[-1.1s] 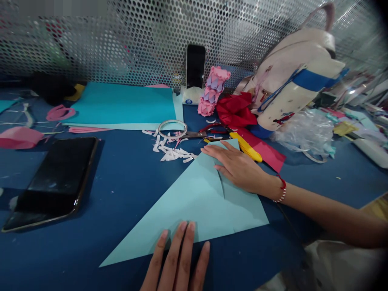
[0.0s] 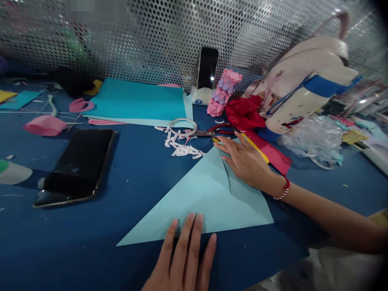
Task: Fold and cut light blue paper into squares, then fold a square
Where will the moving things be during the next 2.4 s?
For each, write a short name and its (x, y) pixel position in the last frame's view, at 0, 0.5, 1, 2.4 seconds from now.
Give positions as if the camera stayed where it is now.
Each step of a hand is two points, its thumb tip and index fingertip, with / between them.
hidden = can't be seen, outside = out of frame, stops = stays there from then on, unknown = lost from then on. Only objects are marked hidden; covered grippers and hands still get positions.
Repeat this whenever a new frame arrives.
light blue paper sheet: (205, 198) (208, 193) (214, 197) (197, 148)
left hand: (209, 278)/(217, 234) (213, 276)/(211, 223) (187, 233)/(203, 187) (160, 154)/(158, 164)
right hand: (222, 156)/(213, 137) (228, 155)/(214, 141) (227, 186)/(206, 193) (244, 159)/(221, 133)

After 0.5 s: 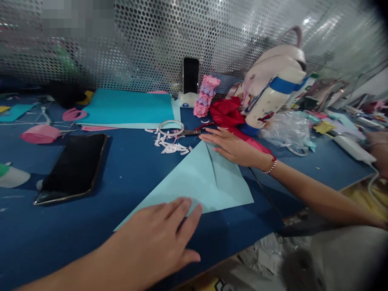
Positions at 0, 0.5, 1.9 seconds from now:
light blue paper sheet: (195, 183) (200, 185) (178, 140)
left hand: (199, 249)/(198, 207) (177, 218)/(189, 176) (146, 146)/(146, 157)
right hand: (212, 149)/(199, 138) (212, 176)/(192, 183) (212, 144)/(199, 128)

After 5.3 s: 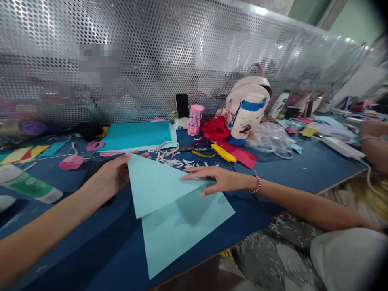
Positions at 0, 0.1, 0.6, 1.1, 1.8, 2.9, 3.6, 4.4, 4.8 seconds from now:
light blue paper sheet: (175, 206) (176, 209) (174, 202) (169, 188) (169, 186) (156, 179) (151, 180) (163, 185) (176, 204)
left hand: (136, 149)/(140, 150) (138, 150)/(141, 150) (141, 157)/(144, 157) (148, 188)/(149, 193) (153, 192)/(151, 196) (137, 196)/(135, 193) (137, 195)/(128, 197) unknown
right hand: (198, 200)/(181, 180) (196, 197)/(181, 177) (191, 179)/(192, 179) (189, 170)/(191, 169) (187, 166)/(193, 169) (194, 178)/(197, 174) (191, 177)/(197, 177) (191, 170)/(184, 164) (195, 180)/(184, 177)

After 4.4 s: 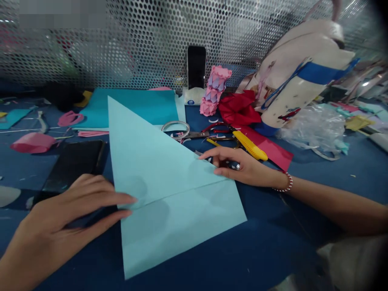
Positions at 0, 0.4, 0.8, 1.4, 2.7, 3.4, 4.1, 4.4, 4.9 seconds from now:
light blue paper sheet: (167, 192) (186, 224) (187, 234) (183, 233) (175, 217) (177, 218) (177, 218) (177, 217) (178, 215)
right hand: (210, 173)/(199, 160) (213, 185)/(196, 178) (207, 190)/(189, 176) (184, 252)/(157, 217) unknown

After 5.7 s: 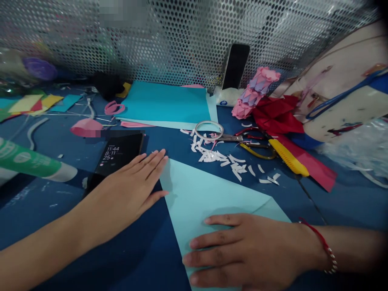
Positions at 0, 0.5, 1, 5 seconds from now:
light blue paper sheet: (215, 222) (216, 221) (226, 228) (198, 237)
left hand: (167, 192)/(168, 160) (196, 218)/(219, 197) (194, 220)/(222, 207) unknown
right hand: outside/(191, 284) outside/(193, 266) (267, 268)/(250, 199) (244, 187)/(240, 188)

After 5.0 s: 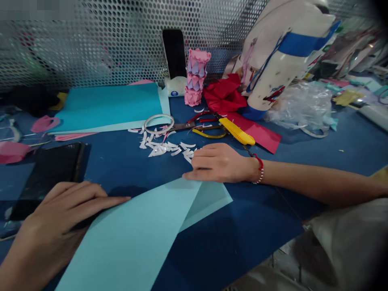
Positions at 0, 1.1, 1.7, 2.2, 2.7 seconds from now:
light blue paper sheet: (139, 234) (157, 227) (161, 223) (160, 231) (157, 232)
right hand: (189, 173)/(189, 175) (194, 177)/(188, 178) (200, 183)/(195, 176) (204, 178)/(197, 177) (188, 180)/(198, 172)

